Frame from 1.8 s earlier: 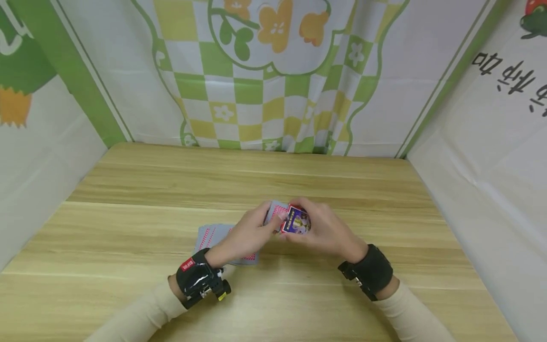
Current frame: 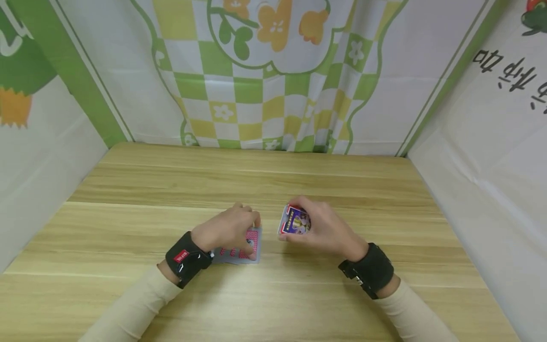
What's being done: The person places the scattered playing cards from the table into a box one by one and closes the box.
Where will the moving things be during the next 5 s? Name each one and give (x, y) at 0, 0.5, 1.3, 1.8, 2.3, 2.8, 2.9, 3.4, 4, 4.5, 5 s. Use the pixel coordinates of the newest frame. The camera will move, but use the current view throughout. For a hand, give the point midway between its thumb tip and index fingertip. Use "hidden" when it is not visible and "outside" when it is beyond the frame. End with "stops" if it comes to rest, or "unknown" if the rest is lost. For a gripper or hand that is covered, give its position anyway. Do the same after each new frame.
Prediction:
red-backed playing card: (249, 244) (251, 238) (266, 212) (274, 217) (282, 220) hidden hidden hidden hidden hidden hidden
red-backed playing card: hidden hidden (243, 242) (243, 242) (243, 242) (243, 242) (243, 242) (244, 239) (246, 237) (259, 211) (266, 212)
left hand: (250, 240) (253, 236) (261, 200) (271, 209) (270, 218) (265, 216) (257, 218) (243, 237) (248, 232) (256, 204) (260, 204)

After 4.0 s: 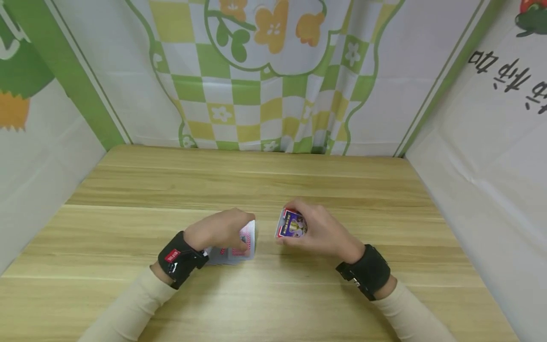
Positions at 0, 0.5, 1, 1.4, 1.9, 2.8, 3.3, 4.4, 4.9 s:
red-backed playing card: (244, 238) (257, 212) (264, 213) (274, 218) (279, 218) hidden hidden hidden hidden
red-backed playing card: hidden (240, 242) (240, 242) (240, 242) (240, 242) (240, 242) (242, 240) (262, 213) (273, 218)
left hand: (246, 233) (254, 205) (258, 206) (269, 215) (265, 214) (244, 234) (245, 235) (258, 205) (270, 213)

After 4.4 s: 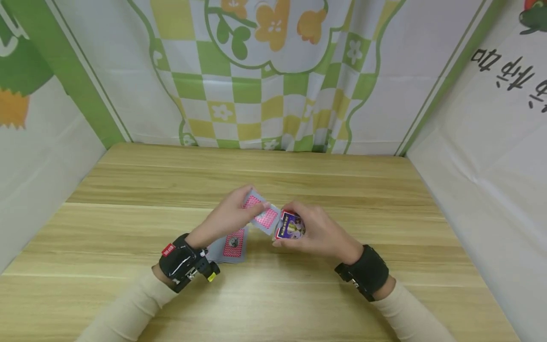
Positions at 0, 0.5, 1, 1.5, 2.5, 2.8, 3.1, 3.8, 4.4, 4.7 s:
red-backed playing card: (262, 212) (273, 217) (278, 218) (278, 224) hidden hidden hidden hidden hidden hidden
red-backed playing card: (234, 243) (234, 243) (234, 243) (234, 243) (234, 243) (234, 243) (236, 236) (254, 209) (266, 214) (272, 217)
left hand: (259, 204) (271, 212) (263, 209) (271, 222) (236, 237) (235, 236) (238, 231) (255, 207) (264, 210) (273, 214)

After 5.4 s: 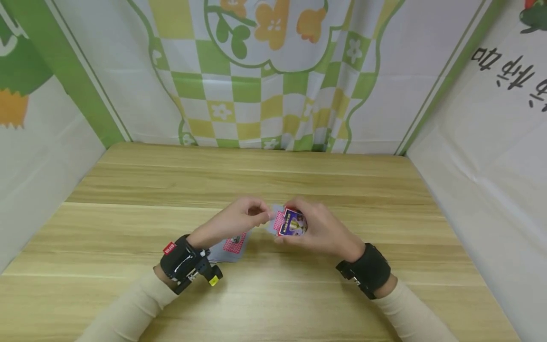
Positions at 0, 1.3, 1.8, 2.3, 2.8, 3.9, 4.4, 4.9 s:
red-backed playing card: (235, 240) (235, 240) (245, 230) (258, 213) (269, 216) (278, 224) hidden hidden
left hand: (264, 216) (234, 234) (248, 221) (256, 207) (264, 208) (269, 225) (240, 230) (233, 237)

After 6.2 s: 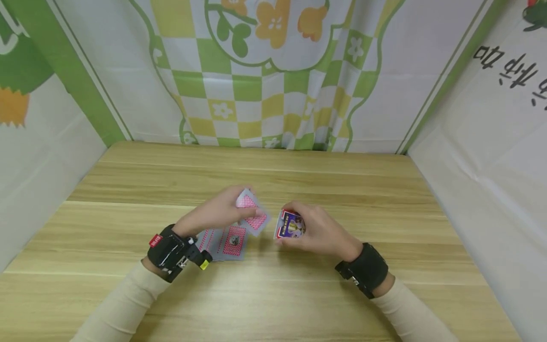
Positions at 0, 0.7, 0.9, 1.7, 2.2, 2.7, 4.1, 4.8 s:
red-backed playing card: (251, 211) (268, 214) (273, 217) (277, 225) hidden hidden hidden hidden
red-backed playing card: (234, 241) (234, 241) (234, 241) (234, 241) (234, 241) (235, 240) (259, 209) (264, 210)
left hand: (252, 209) (268, 209) (272, 212) (268, 221) (242, 232) (233, 236) (254, 205) (258, 206)

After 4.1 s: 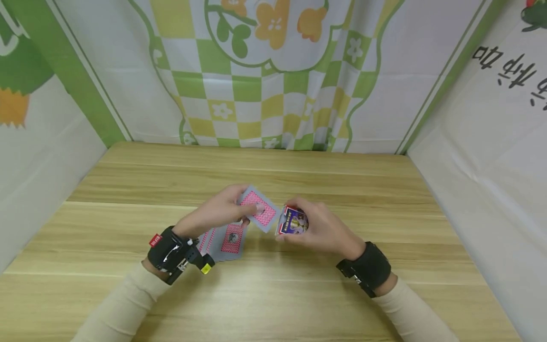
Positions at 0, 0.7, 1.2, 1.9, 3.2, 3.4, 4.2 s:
red-backed playing card: (259, 209) (264, 210) (269, 212) (281, 219) hidden hidden hidden
red-backed playing card: (232, 238) (232, 238) (232, 238) (232, 238) (233, 239) (235, 237) (250, 205)
left hand: (254, 205) (258, 206) (267, 211) (273, 219) (235, 238) (235, 237) (244, 202)

